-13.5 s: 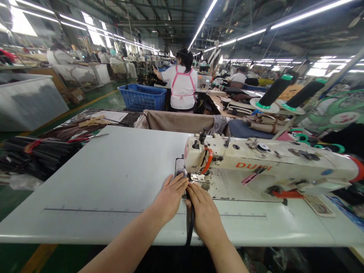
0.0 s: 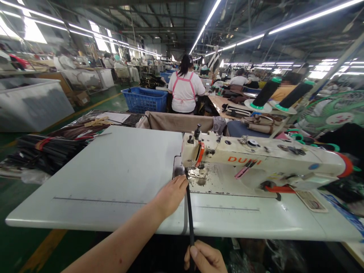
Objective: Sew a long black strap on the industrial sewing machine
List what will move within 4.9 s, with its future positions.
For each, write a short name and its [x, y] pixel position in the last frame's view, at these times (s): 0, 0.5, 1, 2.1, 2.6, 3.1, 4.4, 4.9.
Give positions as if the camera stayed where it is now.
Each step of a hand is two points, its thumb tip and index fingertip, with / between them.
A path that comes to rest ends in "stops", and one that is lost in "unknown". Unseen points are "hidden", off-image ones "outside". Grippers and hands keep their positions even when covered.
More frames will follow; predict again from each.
long black strap: [190, 216] [190, 217] [190, 206] [190, 216] [191, 211] stops

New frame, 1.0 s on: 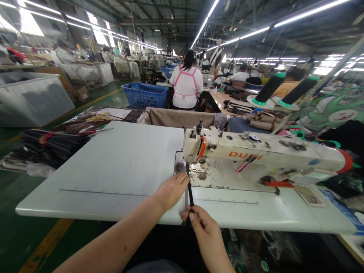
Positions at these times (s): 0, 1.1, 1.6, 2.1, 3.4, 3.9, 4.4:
long black strap: [191, 199] [191, 208] [192, 204] [191, 203] [191, 206] stops
right hand: [190, 210]/[184, 210] [192, 227]/[186, 240] unknown

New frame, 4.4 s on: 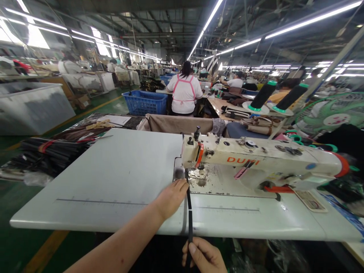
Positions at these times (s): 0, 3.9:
right hand: [190, 243]/[182, 252] [187, 251]/[187, 256]

